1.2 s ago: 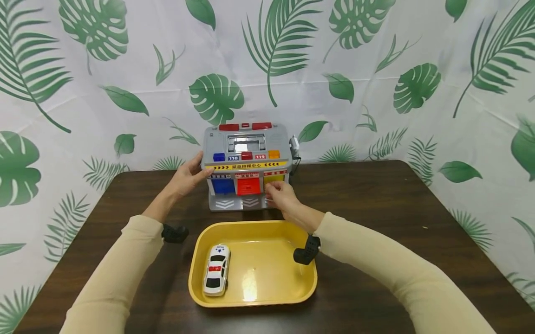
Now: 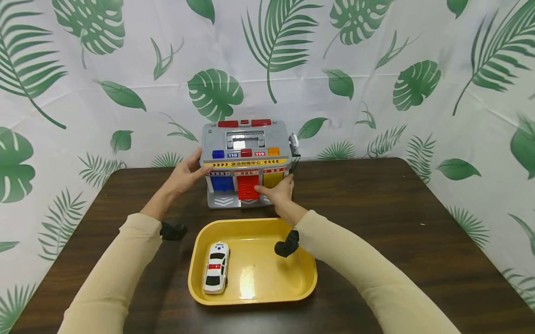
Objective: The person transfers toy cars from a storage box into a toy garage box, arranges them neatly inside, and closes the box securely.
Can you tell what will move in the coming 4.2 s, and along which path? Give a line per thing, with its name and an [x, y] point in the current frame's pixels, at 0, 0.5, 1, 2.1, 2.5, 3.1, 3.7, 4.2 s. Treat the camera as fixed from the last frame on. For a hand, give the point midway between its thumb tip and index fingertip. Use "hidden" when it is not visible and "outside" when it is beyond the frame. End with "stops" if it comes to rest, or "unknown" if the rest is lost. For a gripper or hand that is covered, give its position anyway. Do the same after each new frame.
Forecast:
right hand: [278, 179] [277, 178] [275, 177] [275, 177] [274, 177] [275, 176] [279, 178] [302, 172]

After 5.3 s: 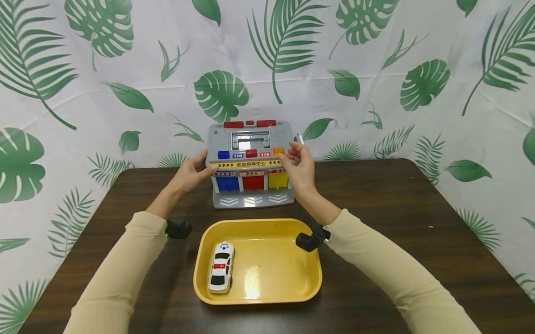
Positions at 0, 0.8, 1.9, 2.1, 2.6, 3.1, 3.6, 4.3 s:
right hand: [287, 149] [245, 158] [226, 161] stops

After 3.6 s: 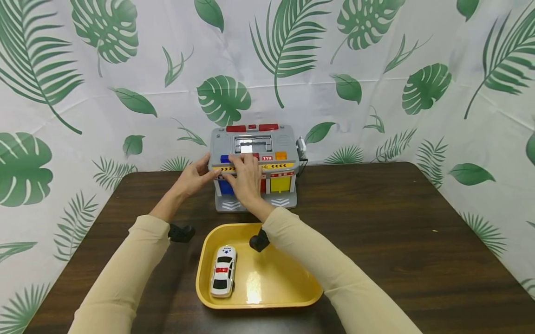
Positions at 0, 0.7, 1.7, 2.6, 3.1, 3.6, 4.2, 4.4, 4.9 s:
right hand: [227, 164] [227, 165] [228, 164] [239, 187] [240, 233] [236, 263] [230, 263] [229, 265] [227, 270]

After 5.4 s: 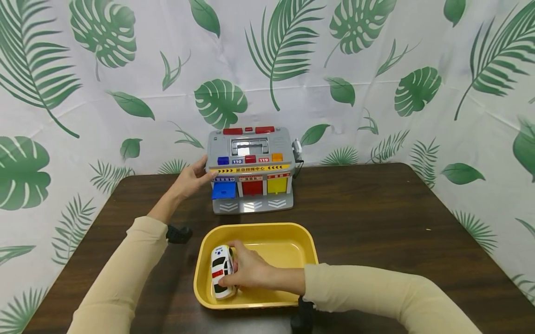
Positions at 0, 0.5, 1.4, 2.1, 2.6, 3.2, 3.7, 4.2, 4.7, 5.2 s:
white toy police car: [222, 272] [228, 265] [251, 211] [247, 203] [239, 204] [232, 203] [231, 203] [232, 203] [228, 203] [226, 203]
right hand: [226, 264] [230, 257] [257, 205] [252, 198] [244, 201] [239, 199] stops

